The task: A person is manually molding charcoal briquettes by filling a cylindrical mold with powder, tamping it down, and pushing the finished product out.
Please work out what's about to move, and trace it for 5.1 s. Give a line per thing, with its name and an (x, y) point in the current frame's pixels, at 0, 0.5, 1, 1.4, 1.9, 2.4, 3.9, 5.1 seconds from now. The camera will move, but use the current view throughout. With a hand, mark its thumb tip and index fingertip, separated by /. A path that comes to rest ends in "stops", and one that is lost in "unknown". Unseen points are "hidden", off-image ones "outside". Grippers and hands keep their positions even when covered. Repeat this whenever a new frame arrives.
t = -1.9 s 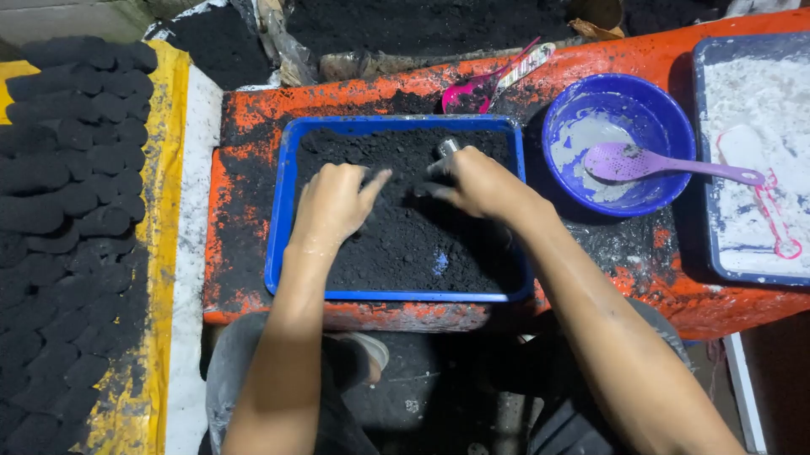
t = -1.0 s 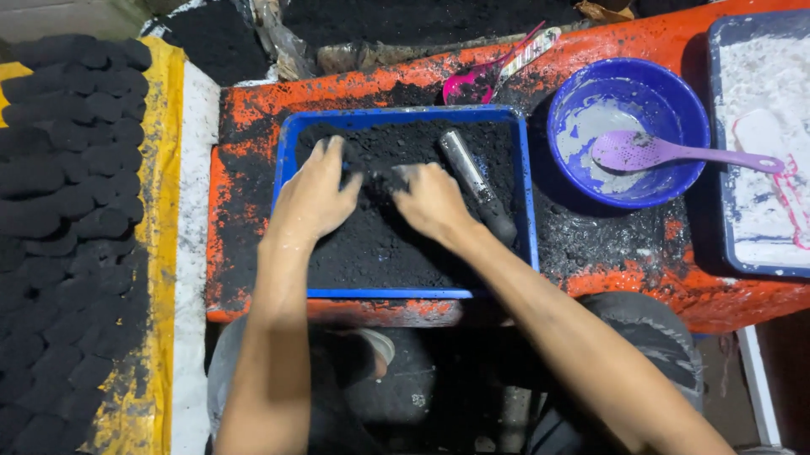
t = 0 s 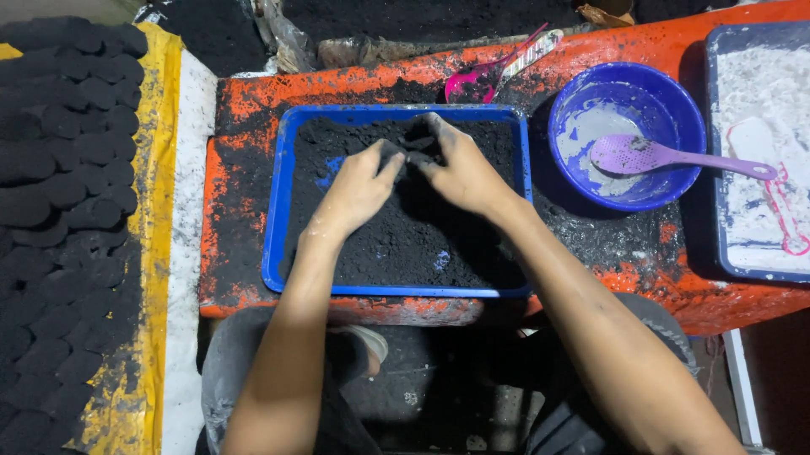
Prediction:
left hand: (401, 154)/(402, 158) (406, 166)/(405, 173) (406, 177)/(408, 183) (390, 175)/(380, 168) (379, 176)/(363, 176) (412, 247)/(373, 166) (400, 189)/(401, 177) (386, 197)/(359, 156)
right hand: (414, 162)/(419, 113) (411, 181)/(410, 162) (436, 164)/(425, 145) (433, 180)/(429, 147) (413, 214)/(395, 185) (396, 183)/(400, 175) (442, 180)/(447, 165) (406, 194)/(405, 179)

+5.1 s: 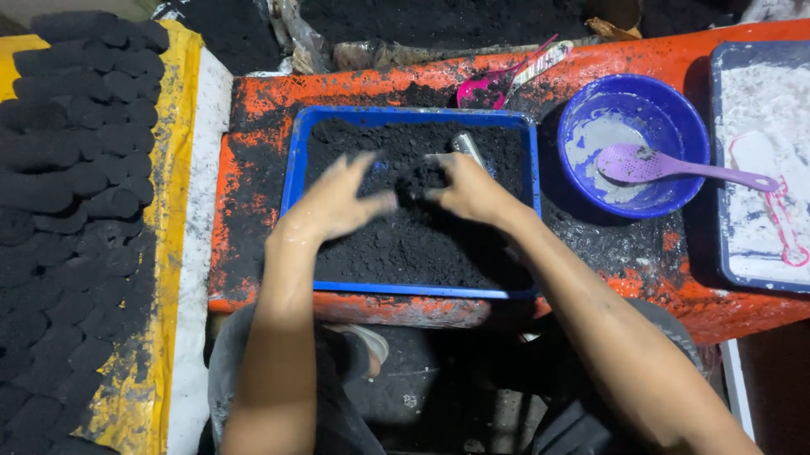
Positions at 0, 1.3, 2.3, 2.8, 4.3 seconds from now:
left hand: (400, 196)/(373, 155) (403, 165)/(388, 162) (387, 186)/(364, 152) (390, 197)/(375, 160) (409, 191)/(395, 175)
right hand: (418, 194)/(417, 179) (449, 175)/(462, 184) (417, 190)/(422, 199) (432, 190)/(433, 170) (446, 192)/(455, 169)

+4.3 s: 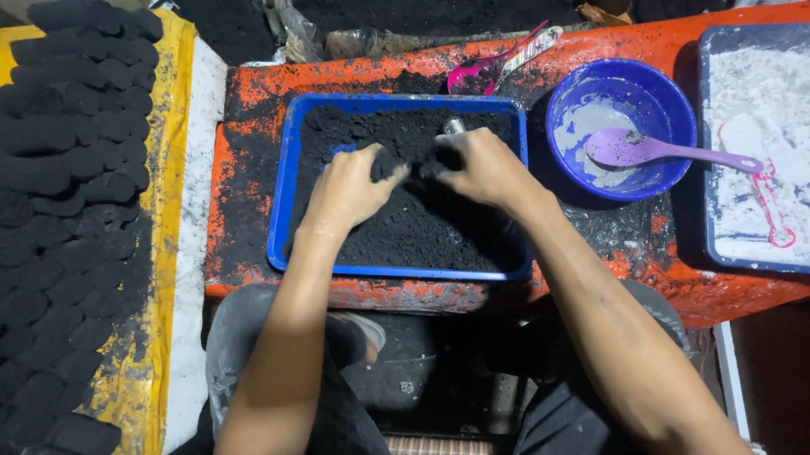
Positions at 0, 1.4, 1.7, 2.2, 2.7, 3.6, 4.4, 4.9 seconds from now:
left hand: (397, 173)/(384, 159) (369, 159)/(347, 132) (368, 173)/(363, 140) (475, 232)/(426, 164) (404, 184)/(397, 174) (382, 174)/(383, 156) (391, 175)/(382, 175) (377, 182)/(376, 167)
right hand: (433, 174)/(443, 152) (404, 164)/(403, 127) (427, 160)/(427, 157) (421, 142)/(438, 160) (426, 146)/(426, 112) (422, 188)/(422, 156) (420, 229)/(402, 222) (432, 178)/(427, 150)

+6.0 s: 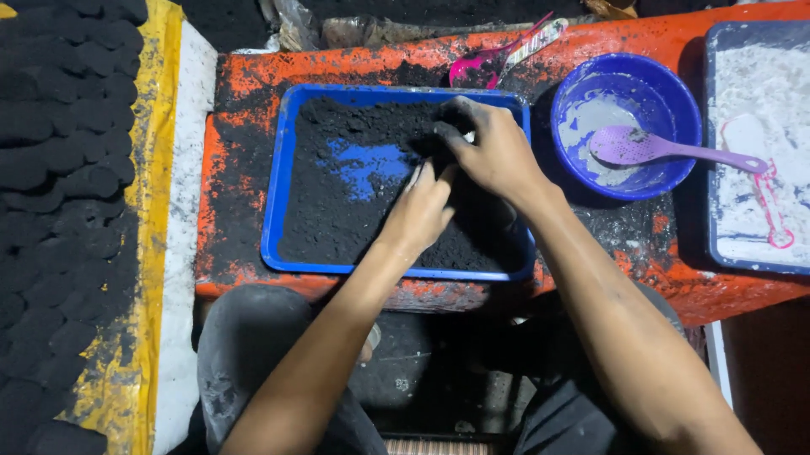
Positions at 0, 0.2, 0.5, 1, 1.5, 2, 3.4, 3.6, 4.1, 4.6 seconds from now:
left hand: (455, 211)/(456, 163) (431, 189)/(429, 153) (405, 158)/(401, 160) (396, 159)/(388, 163) (379, 169)/(377, 156) (409, 183)/(389, 190) (401, 180)/(394, 164) (397, 245)/(371, 201) (404, 195)/(398, 163) (405, 171)/(396, 146)
right hand: (441, 130)/(437, 118) (451, 133)/(445, 119) (453, 142)/(449, 121) (445, 225)/(436, 202) (442, 175)/(445, 154) (451, 172)/(458, 157) (473, 197)/(476, 179) (485, 232)/(495, 219) (477, 204)/(483, 201) (442, 181)/(452, 159)

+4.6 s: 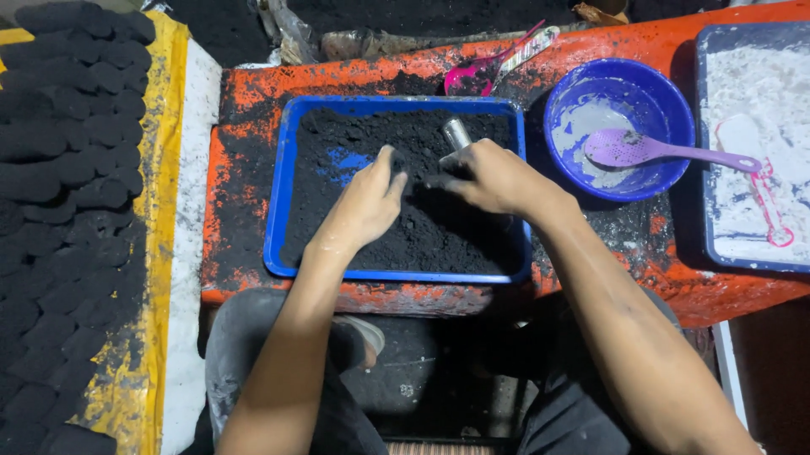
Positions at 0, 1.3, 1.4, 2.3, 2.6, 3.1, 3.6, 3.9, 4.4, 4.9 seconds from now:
left hand: (400, 178)/(393, 154) (366, 137)/(355, 132) (369, 140)/(356, 141) (374, 152)/(362, 152) (423, 232)/(380, 168) (437, 211)/(442, 184) (384, 176)/(384, 162) (393, 166)/(385, 144) (482, 238)/(445, 169) (440, 190)/(430, 188)
right hand: (436, 187)/(446, 166) (387, 182)/(386, 160) (389, 174)/(383, 171) (410, 166)/(412, 168) (427, 169)/(427, 149) (440, 158)/(427, 139) (441, 153)/(433, 136) (444, 153)/(433, 135) (434, 147)/(427, 118) (433, 147)/(425, 124)

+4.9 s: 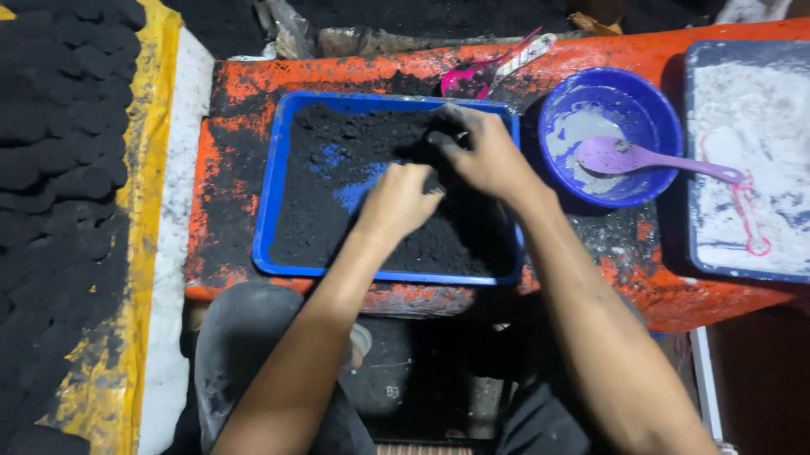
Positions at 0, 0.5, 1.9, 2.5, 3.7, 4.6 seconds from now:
black charcoal powder mixture: (394, 195) (404, 208) (402, 195) (404, 193) (396, 192) (397, 193)
left hand: (439, 189)/(429, 187) (444, 225)/(414, 182) (399, 160)/(396, 160) (413, 194)/(394, 160) (384, 262)/(355, 179) (443, 243)/(403, 163)
right hand: (434, 145)/(427, 122) (428, 208)/(443, 158) (412, 152)/(443, 148) (430, 189)/(428, 163) (414, 248)/(394, 168) (414, 166)/(415, 131)

